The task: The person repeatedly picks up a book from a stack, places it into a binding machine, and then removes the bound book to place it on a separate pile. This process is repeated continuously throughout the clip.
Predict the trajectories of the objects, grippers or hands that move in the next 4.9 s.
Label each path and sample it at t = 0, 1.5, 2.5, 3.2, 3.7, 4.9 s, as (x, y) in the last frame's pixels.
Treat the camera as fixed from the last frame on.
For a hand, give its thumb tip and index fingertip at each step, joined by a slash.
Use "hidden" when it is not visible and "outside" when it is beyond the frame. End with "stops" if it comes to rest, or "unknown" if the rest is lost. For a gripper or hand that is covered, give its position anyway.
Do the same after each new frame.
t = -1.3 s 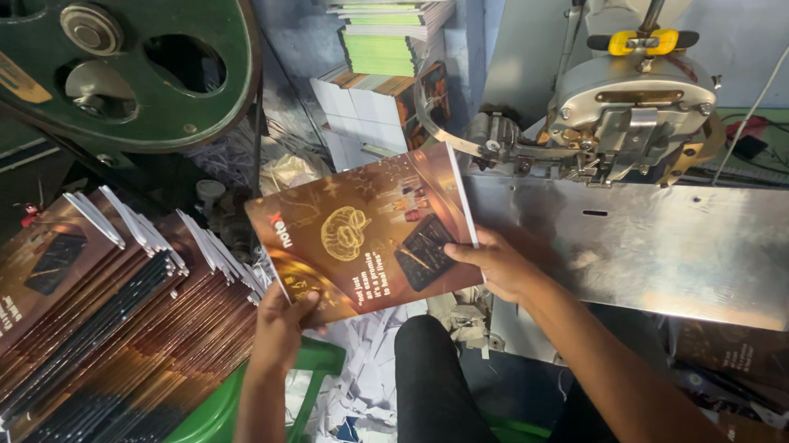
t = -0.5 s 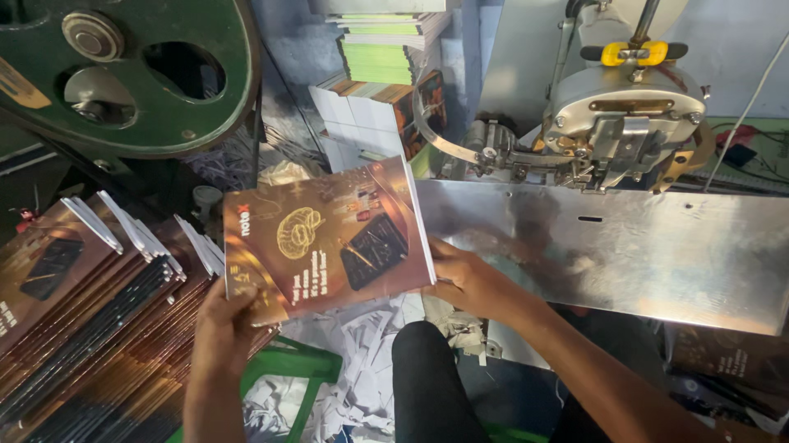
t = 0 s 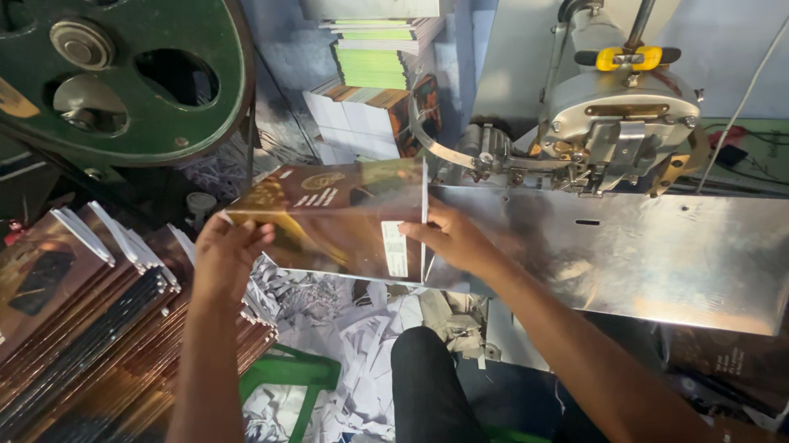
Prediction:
brown noteX notebook: (339, 219) (472, 246) (532, 247) (542, 254) (579, 257) (641, 262)
left hand: (249, 222)/(249, 210) (408, 198)/(395, 207) (465, 199)/(446, 214) (473, 217)/(468, 195) (505, 223)/(502, 197) (549, 252)/(555, 215)
right hand: (406, 232)/(396, 219) (554, 212)/(557, 225) (623, 227)/(626, 189) (631, 236)/(635, 195) (672, 235)/(682, 197) (619, 227)/(640, 189)

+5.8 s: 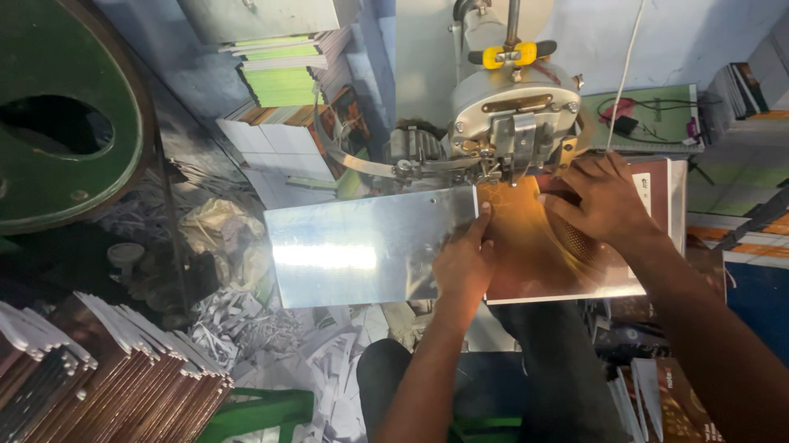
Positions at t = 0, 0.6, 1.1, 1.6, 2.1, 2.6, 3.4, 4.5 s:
brown noteX notebook: (574, 234) (580, 243) (696, 219) outside (732, 409) stops
left hand: (492, 245)/(487, 205) (489, 253)/(486, 210) (492, 258)/(477, 208) (493, 261)/(476, 209) (495, 263)/(478, 210) (494, 264)/(476, 213) (483, 259)/(481, 237) (334, 284)/(333, 275)
right hand: (547, 204)/(554, 170) (594, 220)/(573, 173) (741, 207)/(731, 184) outside outside/(777, 441) (774, 339)/outside (576, 260)/(577, 220) (386, 233)/(373, 193)

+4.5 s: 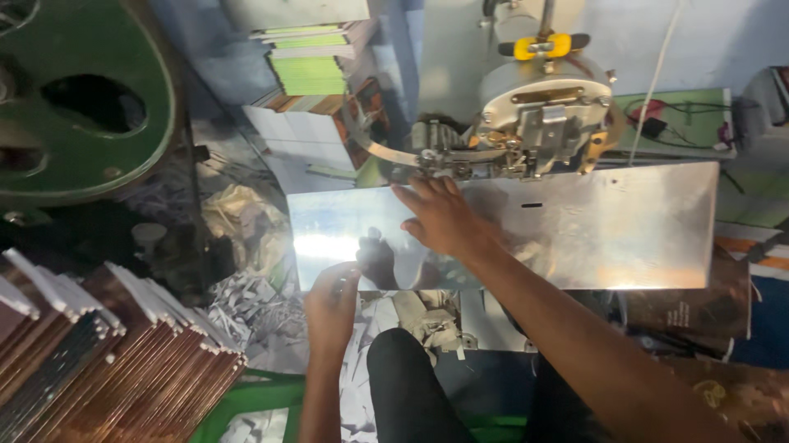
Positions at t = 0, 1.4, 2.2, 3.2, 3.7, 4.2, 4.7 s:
brown noteX notebook: hidden outside (58, 367) (273, 291) (322, 270) (330, 262) (308, 269)
left hand: (354, 274)/(352, 265) (25, 352)/(12, 348) (156, 356)/(140, 331) (199, 293)/(166, 268) (254, 273)/(227, 248) (239, 287)/(247, 292) (264, 337)/(260, 322)
right hand: (406, 227)/(395, 186) (399, 229)/(388, 187) (187, 284)/(199, 299) (361, 275)/(348, 260) (405, 267)/(391, 248) (419, 261)/(405, 248) (403, 264)/(391, 250)

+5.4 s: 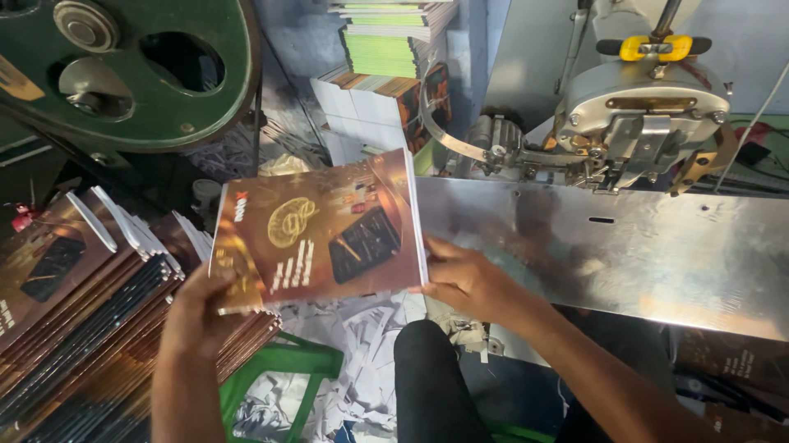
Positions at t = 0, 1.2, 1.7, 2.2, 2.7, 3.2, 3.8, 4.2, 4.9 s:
brown noteX notebook: (318, 231) (420, 233) (450, 238) (508, 250) (538, 252) (554, 256) (588, 260) (609, 262) (652, 267)
left hand: (221, 272)/(236, 256) (362, 186)/(348, 191) (390, 190)/(371, 198) (439, 198)/(420, 210) (468, 203)/(448, 207) (485, 203)/(463, 208) (508, 222)/(504, 202) (525, 225)/(521, 202) (558, 234)/(562, 212)
right hand: (423, 291)/(412, 282) (489, 201)/(503, 220) (526, 207)/(539, 227) (592, 218)/(603, 234) (629, 228)/(667, 209) (646, 238)/(657, 200) (683, 242)/(698, 207) (707, 245)/(722, 210) (629, 229)/(642, 194)

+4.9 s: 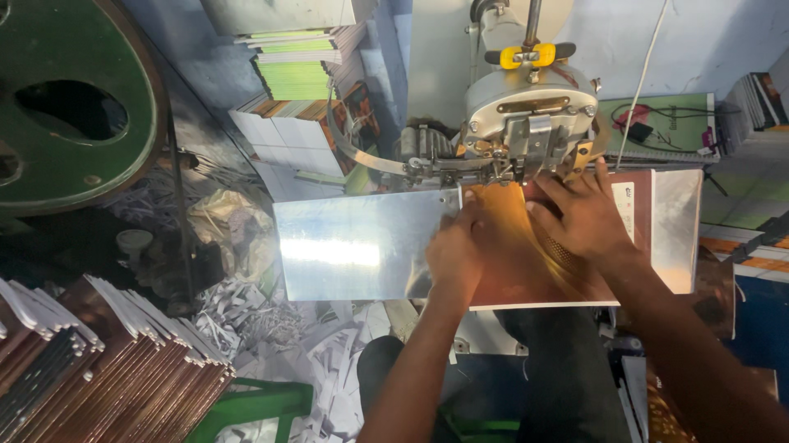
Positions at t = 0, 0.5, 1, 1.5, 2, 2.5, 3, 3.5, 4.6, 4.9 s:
brown noteX notebook: (557, 241) (581, 241) (587, 248) (642, 239) outside outside (750, 434) (734, 413) stops
left hand: (477, 225)/(478, 203) (501, 232)/(495, 198) (502, 241)/(495, 206) (490, 248)/(478, 220) (494, 249)/(485, 230) (495, 247)/(481, 232) (494, 250)/(480, 235) (494, 250)/(483, 223) (444, 255)/(445, 245) (379, 262)/(375, 246)
right hand: (536, 209)/(541, 175) (557, 211)/(563, 173) (576, 223)/(571, 183) (646, 208)/(642, 173) outside outside outside outside (508, 264)/(515, 219) (434, 258)/(429, 216)

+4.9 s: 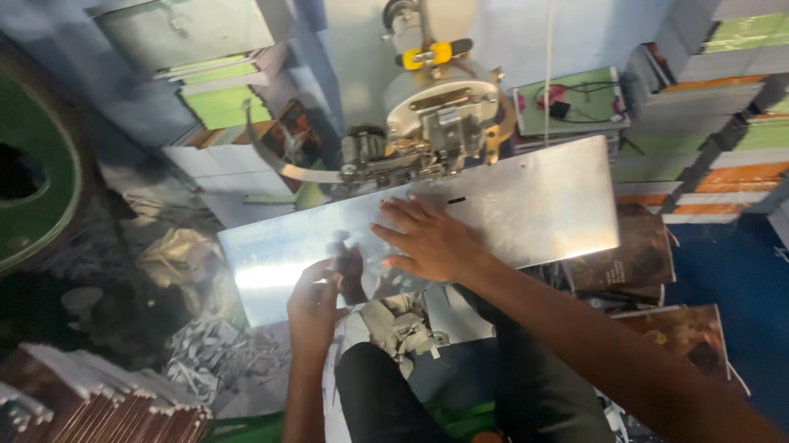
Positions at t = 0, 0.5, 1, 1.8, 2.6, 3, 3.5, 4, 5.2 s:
brown noteX notebook: hidden hidden outside outside outside outside (87, 387) (211, 321) (246, 285)
left hand: (336, 277)/(330, 262) (199, 334)/(181, 319) outside outside outside outside (31, 435)/outside (130, 337)/(110, 314) (194, 366)/(196, 344)
right hand: (387, 263)/(376, 225) (327, 242)/(320, 200) (324, 242)/(316, 201) (299, 251)/(294, 212) (15, 400)/(42, 404) (56, 414)/(58, 407) (217, 331)/(204, 315) (306, 281)/(292, 262) (336, 263)/(324, 251)

